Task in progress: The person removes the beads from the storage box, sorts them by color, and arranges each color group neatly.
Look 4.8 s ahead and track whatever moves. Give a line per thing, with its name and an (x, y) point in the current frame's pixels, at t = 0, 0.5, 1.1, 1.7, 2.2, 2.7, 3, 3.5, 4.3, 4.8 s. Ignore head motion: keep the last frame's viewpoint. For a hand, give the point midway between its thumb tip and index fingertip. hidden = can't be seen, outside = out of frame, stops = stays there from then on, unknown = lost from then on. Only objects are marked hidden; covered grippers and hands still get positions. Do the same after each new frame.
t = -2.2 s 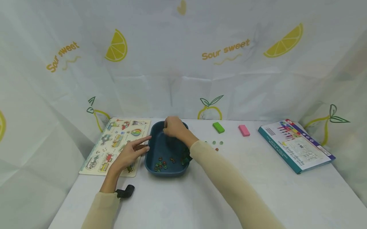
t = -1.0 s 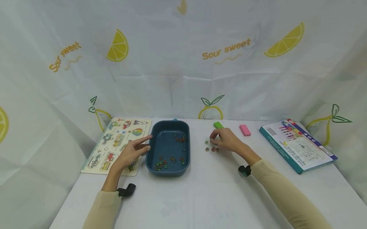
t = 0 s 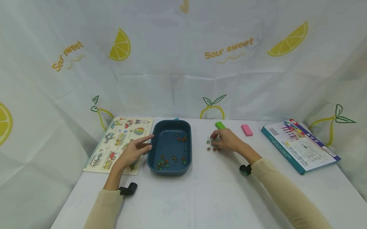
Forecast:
red glass bead: hidden hidden hidden (171, 129) (206, 138) (224, 148) stops
right hand: (216, 142) (200, 129) (179, 130) (176, 129) (211, 140) (228, 150) (228, 151) (227, 150) (181, 131) (177, 134)

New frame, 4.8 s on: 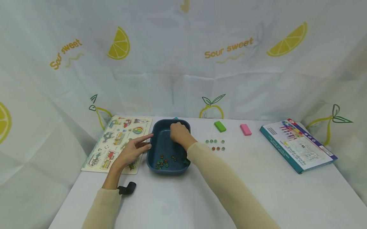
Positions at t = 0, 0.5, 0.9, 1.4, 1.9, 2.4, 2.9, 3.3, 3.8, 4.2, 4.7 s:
red glass bead: hidden (170, 134) (198, 134) (229, 148) stops
right hand: (177, 133) (176, 135) (202, 134) (233, 149) (233, 150) (225, 141) (176, 135) (176, 132) (179, 131) (180, 132) (201, 132)

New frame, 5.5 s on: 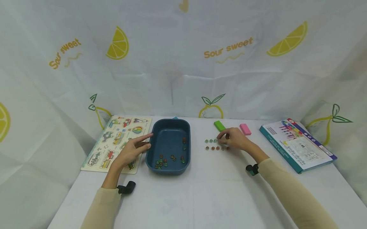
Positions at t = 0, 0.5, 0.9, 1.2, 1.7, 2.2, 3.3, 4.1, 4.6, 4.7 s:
red glass bead: hidden hidden hidden hidden hidden hidden (218, 139) (233, 148) stops
right hand: (223, 142) (223, 143) (213, 132) (183, 131) (160, 156) (164, 157) (223, 142) (238, 150) (235, 140) (228, 136)

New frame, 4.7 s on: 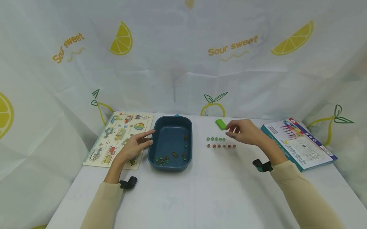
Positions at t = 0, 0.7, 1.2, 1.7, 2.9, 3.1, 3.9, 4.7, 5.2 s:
green glass bead: hidden hidden hidden (185, 133) (228, 139) stops
right hand: (230, 134) (162, 155) (164, 157) (189, 135) (232, 141) (233, 137) (167, 144) (169, 156) (172, 155)

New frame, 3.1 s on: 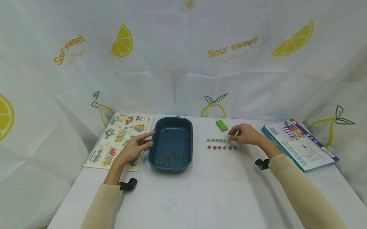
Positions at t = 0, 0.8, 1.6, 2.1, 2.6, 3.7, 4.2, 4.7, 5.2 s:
right hand: (233, 138) (167, 145) (169, 157) (172, 157) (173, 156) (244, 148) (245, 150) (243, 143) (201, 141)

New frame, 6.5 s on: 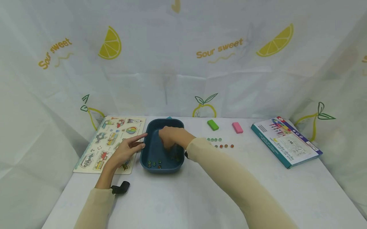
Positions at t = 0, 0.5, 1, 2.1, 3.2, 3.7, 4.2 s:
red glass bead: hidden (189, 136) (235, 143) (237, 146) stops
right hand: (170, 147) (193, 138) (238, 144) (226, 137) (154, 163) (159, 166) (160, 158)

